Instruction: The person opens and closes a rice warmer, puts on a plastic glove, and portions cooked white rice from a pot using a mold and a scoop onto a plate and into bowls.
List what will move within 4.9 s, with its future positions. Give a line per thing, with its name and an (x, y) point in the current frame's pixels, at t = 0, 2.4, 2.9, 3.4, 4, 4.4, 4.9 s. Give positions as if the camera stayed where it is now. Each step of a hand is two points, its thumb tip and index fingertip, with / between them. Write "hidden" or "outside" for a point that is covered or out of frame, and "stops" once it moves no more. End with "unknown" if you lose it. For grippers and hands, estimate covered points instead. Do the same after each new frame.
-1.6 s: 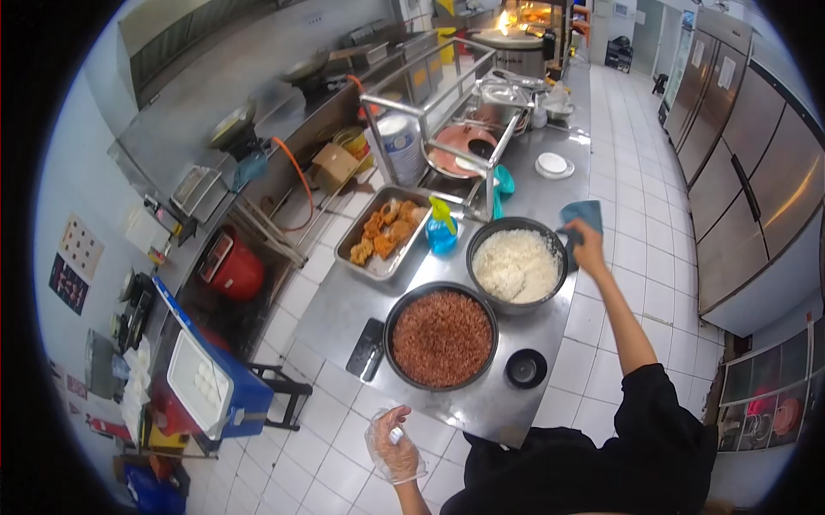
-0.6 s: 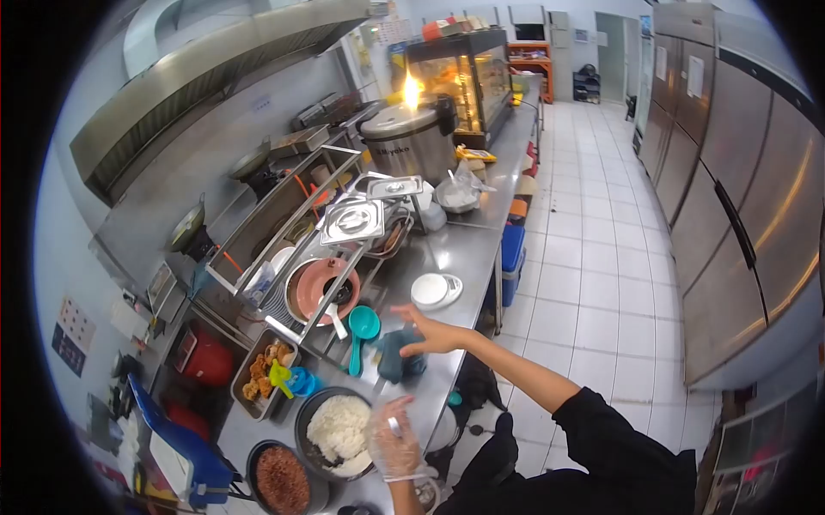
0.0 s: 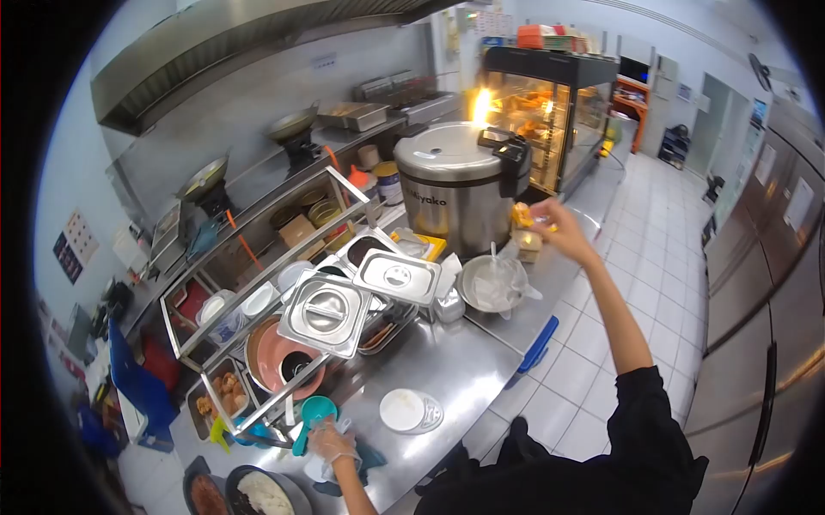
rice warmer lid: (454, 149) (404, 97) (429, 141) (455, 152) stops
left hand: (351, 435)/(331, 417) (458, 296)/(446, 311) (479, 256)/(461, 248) (521, 207)/(516, 199) (521, 209)/(530, 190) (532, 216)/(542, 197) (547, 275)/(541, 271)
right hand: (532, 228)/(532, 209) (474, 36)/(453, 24) (526, 126)/(523, 89) (548, 151)/(552, 132) (558, 196)/(541, 190) (557, 199)/(544, 189) (538, 260)/(526, 252)

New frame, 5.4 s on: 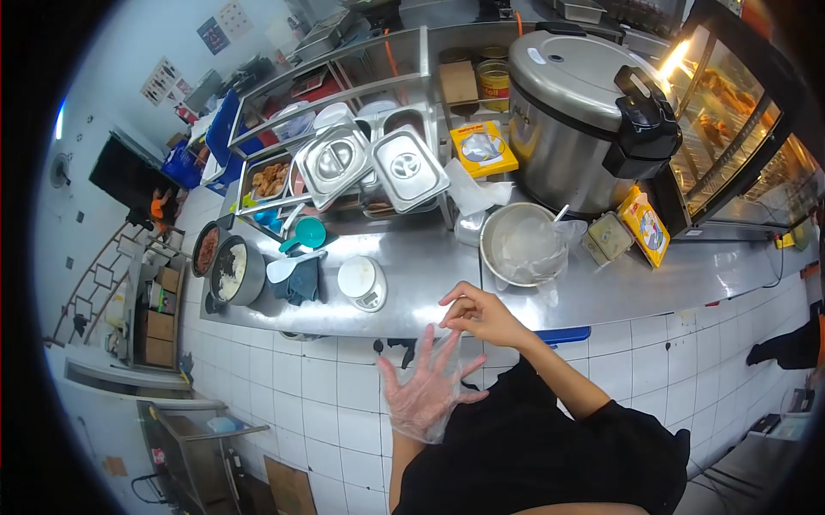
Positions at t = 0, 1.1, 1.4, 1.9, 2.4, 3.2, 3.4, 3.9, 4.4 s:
square plastic container: (608, 238) (608, 238) (608, 238) (604, 239) (551, 275) (406, 300) stops
small bag of chopped vegetables: hidden hidden hidden hidden hidden hidden hidden (369, 257) (404, 296)
left hand: (377, 358)/(436, 328) (309, 352)/(372, 314) (301, 343)/(354, 299) (310, 352)/(357, 311) (255, 387)/(291, 351) (233, 402)/(256, 370) (230, 386)/(257, 354) (241, 343)/(278, 317) (245, 325)/(290, 312)
right hand: (450, 325)/(444, 304) (395, 324)/(389, 304) (607, 245)/(626, 226) (593, 253)/(615, 234) (524, 289)/(570, 277) (380, 232)/(393, 210) (373, 212)/(377, 202) (379, 256)/(393, 237) (413, 315)/(432, 304)

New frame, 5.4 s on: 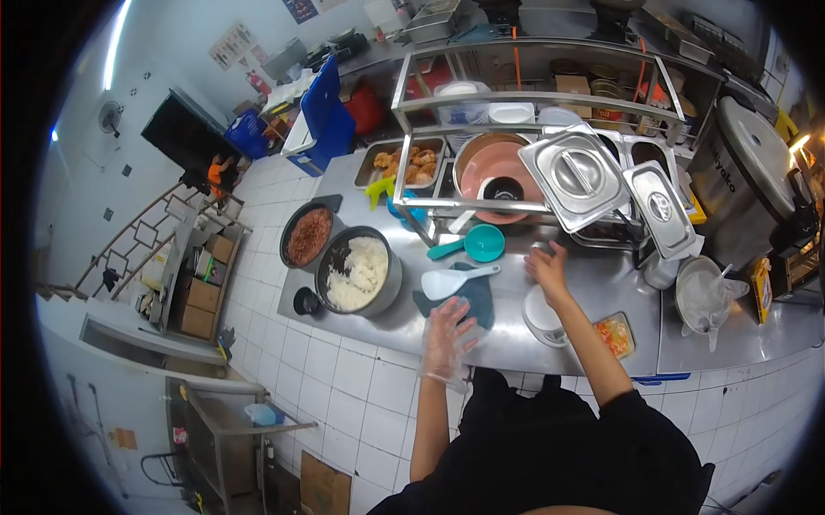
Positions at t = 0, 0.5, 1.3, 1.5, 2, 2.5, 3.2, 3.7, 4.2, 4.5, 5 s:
pink plate: (500, 182) (496, 192) (508, 298) (527, 288) (555, 284) (535, 285) stops
small black bowl: (503, 194) (497, 196) (498, 306) (517, 294) (547, 287) (516, 283) stops
white plastic serving spoon: (465, 216) (465, 191) (502, 280) (520, 268) (553, 264) (532, 268) stops
steel mixing bowl: (490, 157) (490, 157) (499, 171) (497, 173) (457, 221) (384, 352) (256, 352) (257, 323) (275, 297) (290, 299) (292, 297)
cream-white rice paddle: hidden (483, 158) (499, 170) (495, 172) (459, 222) (387, 351) (259, 353) (260, 325) (281, 295) (297, 295) (299, 295)
small black bowl: (307, 301) (307, 301) (307, 301) (307, 301) (307, 301) (307, 301) (304, 299) (342, 297) (372, 260) (373, 262) (383, 278)
left hand: (435, 307)/(458, 299) (416, 249)/(433, 251) (472, 202)/(466, 199) (469, 186)/(467, 190) (437, 246)/(442, 241) (365, 373)/(372, 365) (263, 386)/(266, 384) (259, 360)/(260, 359) (274, 318)/(279, 317) (285, 318)/(285, 322) (283, 315)/(286, 319)
right hand: (533, 253)/(549, 240) (522, 229)/(541, 222) (519, 347)/(541, 338) (537, 335)/(559, 328) (570, 324)/(587, 313) (537, 322)/(558, 318) (285, 323)/(272, 307) (305, 306)/(300, 296) (311, 261)/(330, 238) (324, 268)/(333, 246) (350, 284)/(342, 264)

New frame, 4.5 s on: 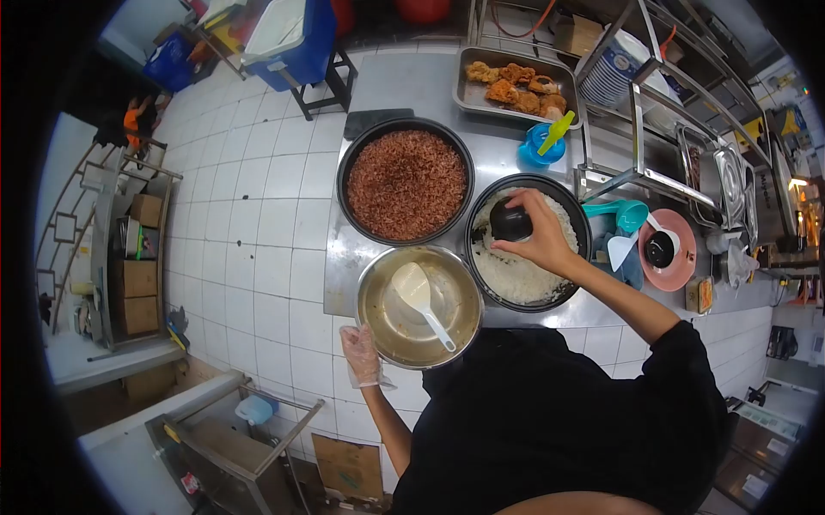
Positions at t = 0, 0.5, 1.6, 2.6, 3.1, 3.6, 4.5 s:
steel mixing bowl: (419, 306) (421, 304) (431, 302) (433, 304) (433, 307) (432, 306) (435, 300)
cream-white rice paddle: (416, 294) (419, 292) (431, 290) (433, 292) (434, 295) (431, 270) (434, 284)
small black bowl: (511, 220) (501, 237) (534, 300) (543, 305) (483, 275) (423, 304) (549, 245)
left hand: (363, 326)/(359, 329) (359, 323)/(359, 326) (363, 309)/(360, 314) (367, 311)/(371, 310) (367, 310)/(376, 309) (345, 321)/(369, 303) (363, 311)/(370, 311)
right hand: (497, 246)/(510, 209) (507, 260)/(494, 231) (545, 315)/(532, 289) (558, 312)/(537, 295) (502, 302)/(493, 264) (454, 336)/(432, 306) (558, 264)/(558, 221)

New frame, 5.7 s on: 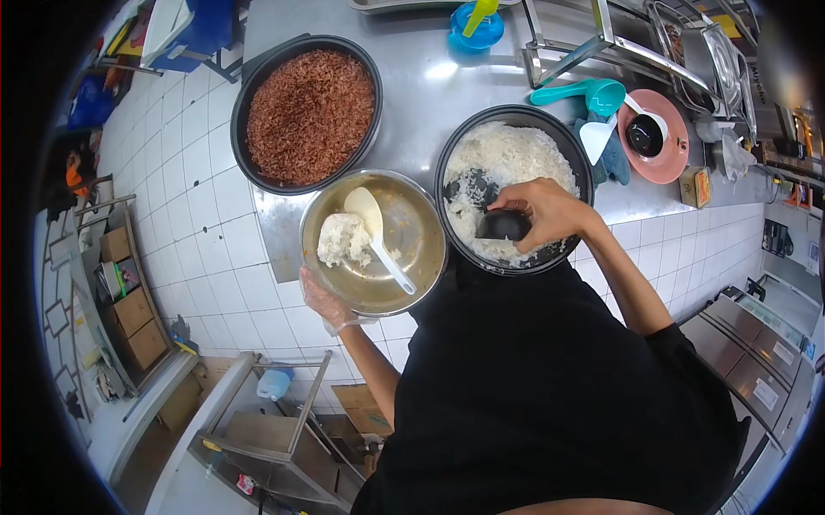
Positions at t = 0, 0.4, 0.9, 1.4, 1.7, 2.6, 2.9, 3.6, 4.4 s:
steel mixing bowl: (374, 242) (379, 240) (381, 242) (382, 238) (388, 234) (390, 227) (387, 228) (416, 239) (386, 234)
cream-white rice paddle: (370, 223) (377, 222) (378, 221) (381, 219) (386, 215) (382, 187) (394, 215) (420, 220) (388, 217)
small black bowl: (505, 224) (520, 188) (519, 198) (534, 210) (539, 220) (364, 261) (445, 205) (561, 182) (556, 211)
dark pot of white rice: (513, 189) (513, 189) (543, 183) (553, 187) (553, 187) (553, 187) (553, 187) (548, 187) (556, 197)
left hand: (306, 269)/(303, 263) (308, 262)/(307, 256) (304, 262)/(311, 256) (305, 257)/(314, 251) (310, 252)/(320, 246) (298, 265)/(317, 242) (300, 278)/(316, 250) (515, 255)/(507, 252) (384, 305)/(372, 302)
right hand: (523, 241)/(500, 210) (536, 197)/(508, 172) (532, 210)/(518, 183) (543, 229)/(537, 197) (550, 225)/(543, 205) (375, 279)/(346, 274) (459, 238)/(441, 172) (574, 190)/(549, 171) (570, 223)/(549, 200)

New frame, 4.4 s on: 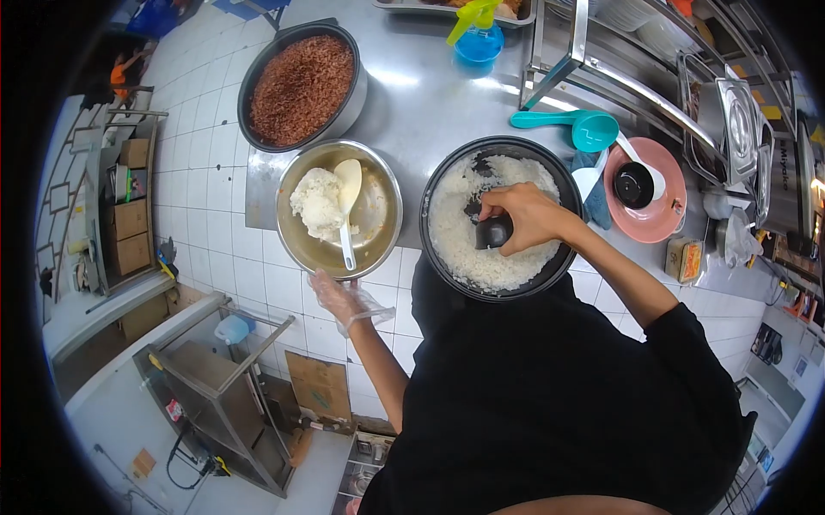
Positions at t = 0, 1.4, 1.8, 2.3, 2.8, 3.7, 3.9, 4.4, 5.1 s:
pink plate: (644, 189) (644, 189) (644, 189) (644, 189) (644, 189) (644, 189) (644, 189) (652, 192) (647, 250)
small black bowl: (633, 184) (633, 184) (633, 184) (633, 184) (633, 184) (633, 184) (633, 184) (633, 186) (648, 216)
white plastic serving spoon: (644, 167) (644, 167) (644, 167) (644, 167) (644, 167) (644, 167) (644, 167) (652, 172) (660, 238)
small black bowl: (494, 230) (491, 229) (499, 248) (494, 235) (495, 258) (511, 186) (610, 204) (701, 243) (682, 251)
dark pot of white rice: (500, 218) (498, 206) (503, 209) (503, 213) (505, 210) (498, 194) stops
left hand: (314, 270)/(313, 267) (425, 247)/(417, 244) (427, 247)/(418, 244) (424, 245)/(422, 240) (413, 244)/(422, 243) (363, 215)/(370, 205) (453, 196)/(453, 182) (632, 237)/(638, 226) (647, 239)/(661, 189)
right hand: (506, 246)/(490, 217) (503, 247)/(485, 215) (513, 263)/(492, 233) (496, 254)/(488, 231) (500, 279)/(481, 259) (537, 160)/(523, 158) (650, 198)/(621, 181) (719, 257)/(710, 245) (700, 264)/(693, 249)

